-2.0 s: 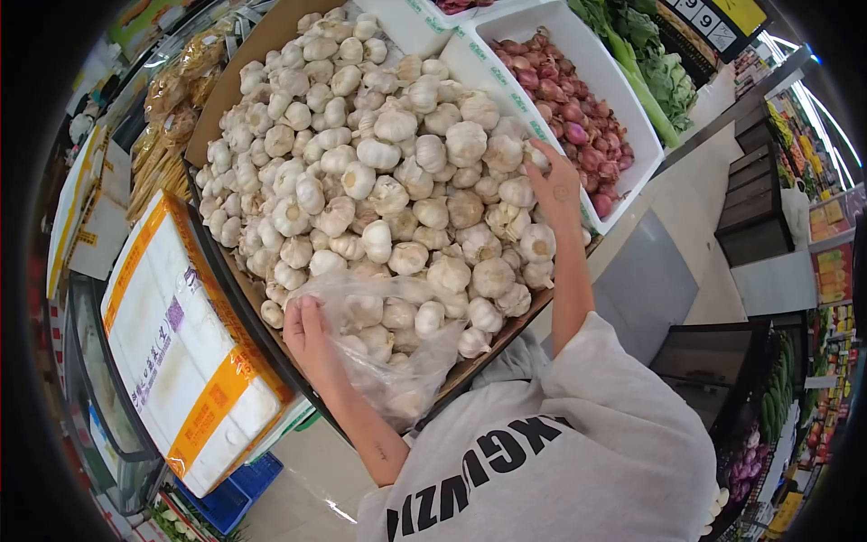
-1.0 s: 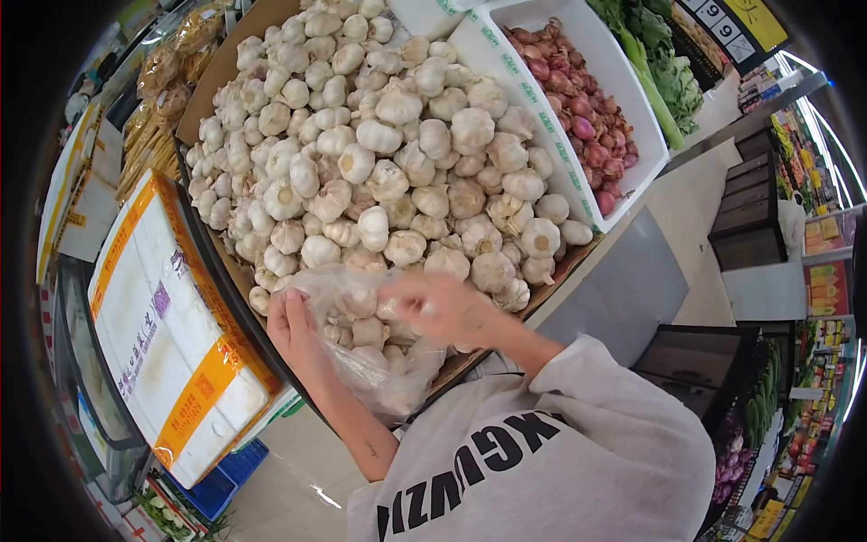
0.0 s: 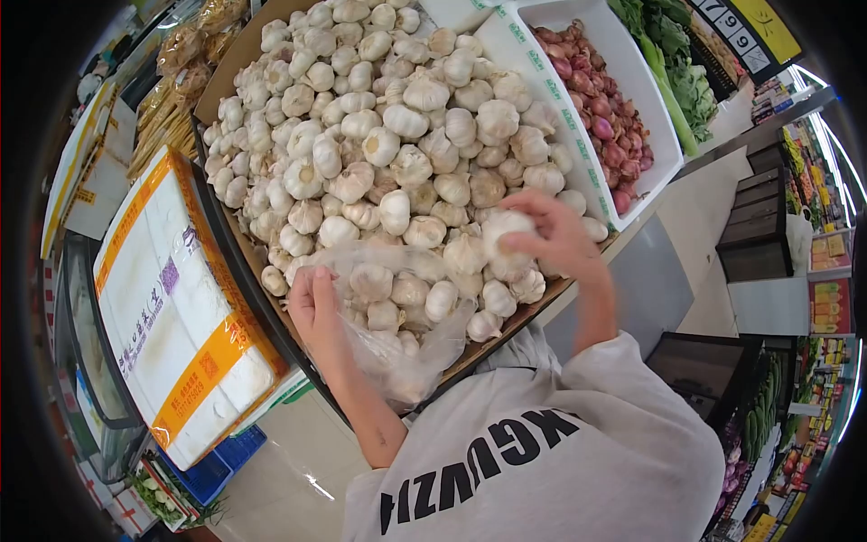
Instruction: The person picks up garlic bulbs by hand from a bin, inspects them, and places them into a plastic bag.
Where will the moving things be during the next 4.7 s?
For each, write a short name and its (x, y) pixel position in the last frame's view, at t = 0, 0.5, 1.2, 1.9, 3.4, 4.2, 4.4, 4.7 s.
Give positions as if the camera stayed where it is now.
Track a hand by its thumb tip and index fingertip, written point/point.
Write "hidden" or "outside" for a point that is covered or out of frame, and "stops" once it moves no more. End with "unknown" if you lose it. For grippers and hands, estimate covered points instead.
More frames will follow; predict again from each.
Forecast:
clear plastic bag: (393, 321) (391, 326) (397, 321) (382, 326) (393, 322) (388, 323) (375, 328) (384, 331)
garlic bulb: (499, 298) (498, 300) (496, 303) (429, 270) hidden hidden hidden hidden
garlic bulb: hidden hidden hidden hidden (566, 202) (493, 235) (425, 312) hidden
left hand: (320, 269)/(332, 282) (313, 266)/(327, 279) (314, 265)/(328, 280) (314, 265)/(328, 280) (298, 273)/(307, 280) (302, 270)/(309, 276) (302, 273)/(314, 283) (311, 271)/(321, 284)
right hand: (505, 242)/(503, 210) (413, 313)/(392, 298) (514, 316)/(486, 290) (457, 244)/(412, 265) (567, 214)/(568, 182) (521, 210)/(481, 206) (442, 309)/(411, 286) (400, 313)/(372, 295)

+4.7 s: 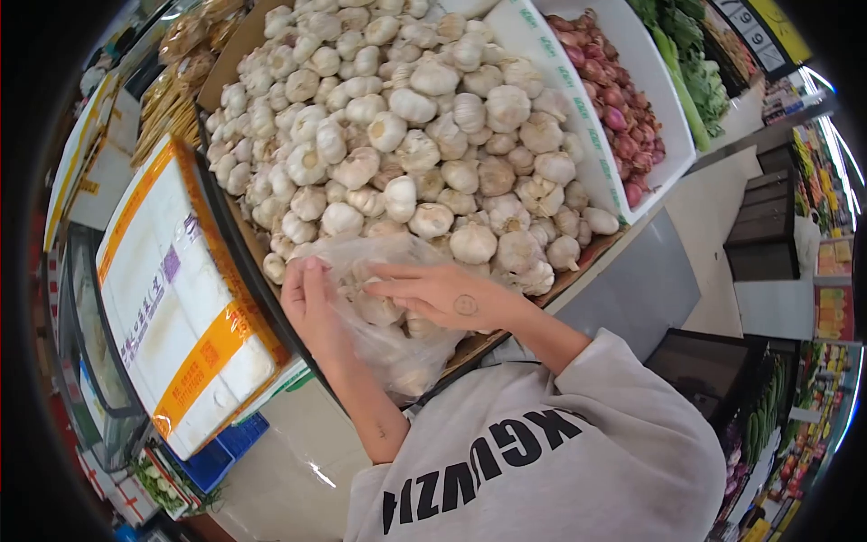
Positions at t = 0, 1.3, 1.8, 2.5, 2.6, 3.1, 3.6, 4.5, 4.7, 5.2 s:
clear plastic bag: (386, 322) (396, 306) (400, 325) (392, 355) (389, 362) (367, 449) (362, 357) (378, 296) (377, 302) (376, 307)
left hand: (311, 259)/(322, 273) (316, 260)/(328, 273) (313, 316)/(325, 325) (299, 382)/(315, 378) (286, 396)/(304, 390) (174, 505)/(186, 484) (330, 291)/(347, 289) (295, 239)/(313, 234) (316, 242)/(333, 239) (340, 243)/(343, 238)
right hand: (403, 304)/(374, 285) (527, 241)/(506, 223) (396, 355)/(370, 334) (448, 313)/(454, 302) (454, 306)/(467, 297) (490, 294)/(466, 325) (395, 344)/(398, 335) (455, 187)/(459, 183) (438, 136)/(441, 118) (383, 149)/(370, 126)

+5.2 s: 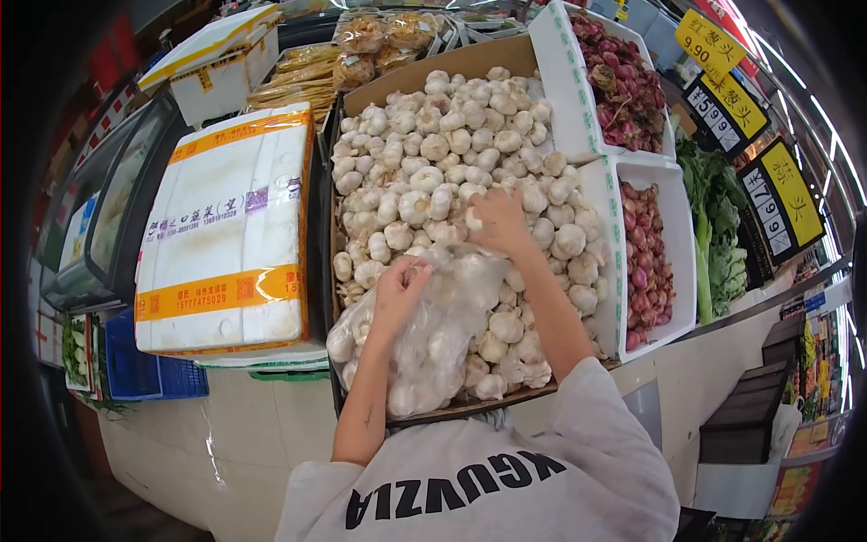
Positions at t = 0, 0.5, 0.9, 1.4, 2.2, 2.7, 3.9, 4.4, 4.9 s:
garlic bulb: (475, 217) (479, 245) (449, 297) hidden hidden hidden hidden hidden hidden
garlic bulb: (440, 202) (440, 202) (440, 202) (440, 202) (406, 204) (453, 243) hidden hidden hidden
garlic bulb: (520, 202) (520, 202) (520, 202) (520, 202) (520, 202) (520, 202) (505, 213) (508, 234) hidden
left hand: (428, 271)/(430, 270) (427, 269)/(431, 268) (417, 267)/(424, 247) (397, 266)/(407, 243) (420, 270)/(420, 259) (409, 267)/(406, 253) (402, 264)/(401, 254) (405, 269)/(410, 261) (420, 266)/(426, 260)
right hand: (480, 229)/(479, 208) (506, 223)/(461, 226) (449, 291)/(443, 276) (431, 360)/(437, 356) (412, 215)/(407, 190) (472, 230)/(445, 215) (518, 228)/(503, 205) (539, 225)/(504, 222) (427, 348)/(422, 329)

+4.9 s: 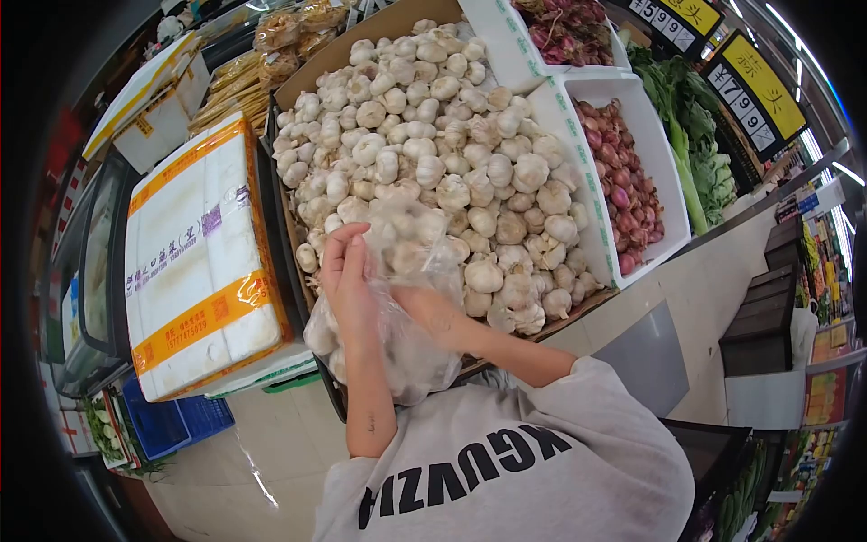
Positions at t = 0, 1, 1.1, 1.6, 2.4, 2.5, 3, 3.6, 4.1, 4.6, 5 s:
clear plastic bag: (400, 298) (407, 310) (405, 309) (397, 313) (412, 312) (411, 311) (416, 311) (425, 300) (420, 318) (420, 323) (405, 332)
garlic bulb: (530, 172) (527, 170) (529, 167) (417, 251) hidden hidden hidden hidden hidden hidden hidden
garlic bulb: (500, 169) (500, 169) (500, 169) (500, 169) (500, 169) (500, 169) (505, 173) (463, 311) hidden hidden hidden
left hand: (359, 236)/(365, 228) (355, 262)/(359, 250) (352, 266)/(354, 252) (347, 285)/(335, 266) (371, 290)/(364, 275) (371, 290)/(364, 275) (374, 295)/(370, 280) (385, 342)/(369, 326) (399, 378)/(394, 372) (396, 367)/(370, 356) (364, 383)/(323, 367)
right hand: (396, 320)/(388, 301) (528, 185)/(528, 153) (529, 176)/(529, 148) (435, 244)/(405, 224) (549, 202)/(548, 190) (554, 189)/(559, 171) (514, 193)/(513, 150) (504, 323)/(449, 278) (457, 344)/(431, 324) (529, 188)/(529, 166) (539, 196)/(533, 171)

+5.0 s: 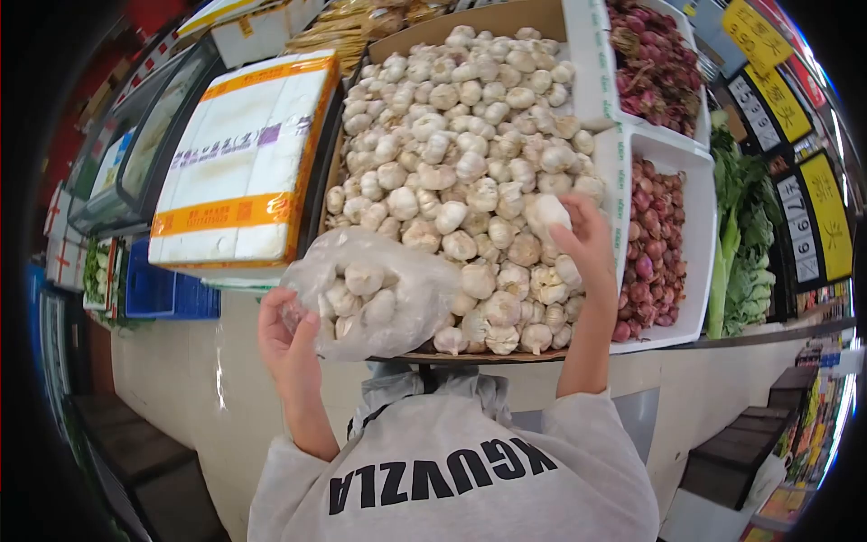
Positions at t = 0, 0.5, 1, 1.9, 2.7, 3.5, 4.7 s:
clear plastic bag: (370, 291) (351, 297) (384, 298) (384, 303) (380, 303) (386, 303) (358, 306)
garlic bulb: (547, 214) (348, 304) hidden hidden hidden hidden hidden
garlic bulb: hidden hidden (544, 236) (528, 232) (389, 317) hidden hidden
pair of garlic bulbs: hidden hidden hidden hidden hidden (556, 184) (383, 322)
left hand: (318, 317)/(291, 288) (310, 363)/(276, 319) (346, 352)/(340, 314) (357, 357)/(353, 324) (343, 365)/(330, 331) (361, 361)/(354, 336) (317, 353)/(298, 320)
right hand: (546, 227)/(554, 202) (348, 326)/(353, 280) (462, 313)/(453, 286) (527, 252)/(537, 217) (380, 326)/(365, 286) (554, 200)/(562, 169) (419, 310)/(363, 307)

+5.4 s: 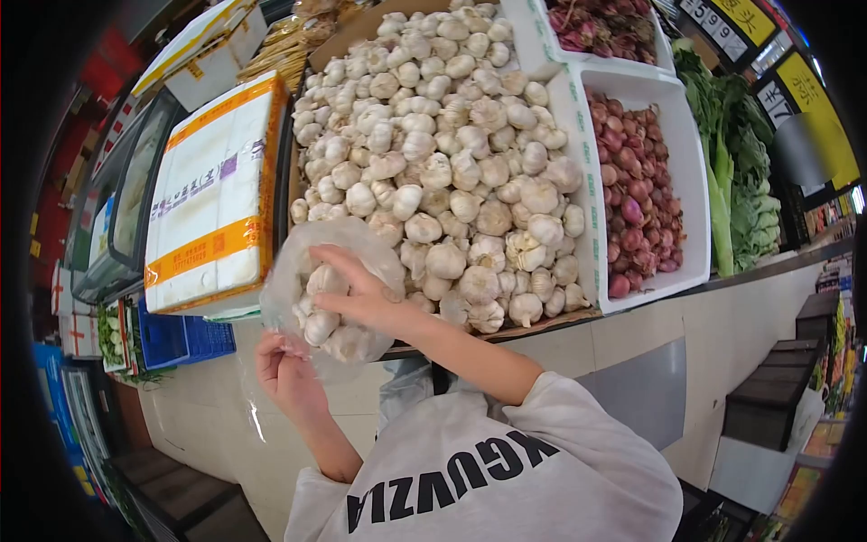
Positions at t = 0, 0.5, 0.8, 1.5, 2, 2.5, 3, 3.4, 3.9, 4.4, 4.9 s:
clear plastic bag: (329, 291) (340, 288) (341, 287) (337, 291) (327, 293) (298, 299) (296, 298) (312, 287) (386, 230) (383, 243) (384, 240)
pair of garlic bulbs: (542, 211) (542, 211) (539, 205) (558, 219) (406, 308) (298, 290) hidden hidden hidden hidden hidden
left hand: (299, 355)/(283, 340) (308, 343)/(300, 326) (313, 336)/(309, 319) (307, 340)/(304, 322) (297, 344)/(294, 328) (247, 340)/(235, 324) (234, 332)/(223, 318) (230, 301)/(232, 316) (315, 168)/(312, 191) (328, 171)/(319, 189) (333, 182)/(326, 191)
right hand: (319, 300)/(316, 252) (465, 250)/(460, 228) (527, 215)/(554, 186) (591, 205)/(567, 195) (419, 257)/(367, 286) (304, 245)/(293, 238) (326, 294)/(324, 249) (372, 254)/(371, 251) (467, 187)/(458, 179) (455, 198)/(449, 195) (524, 115)/(526, 96)

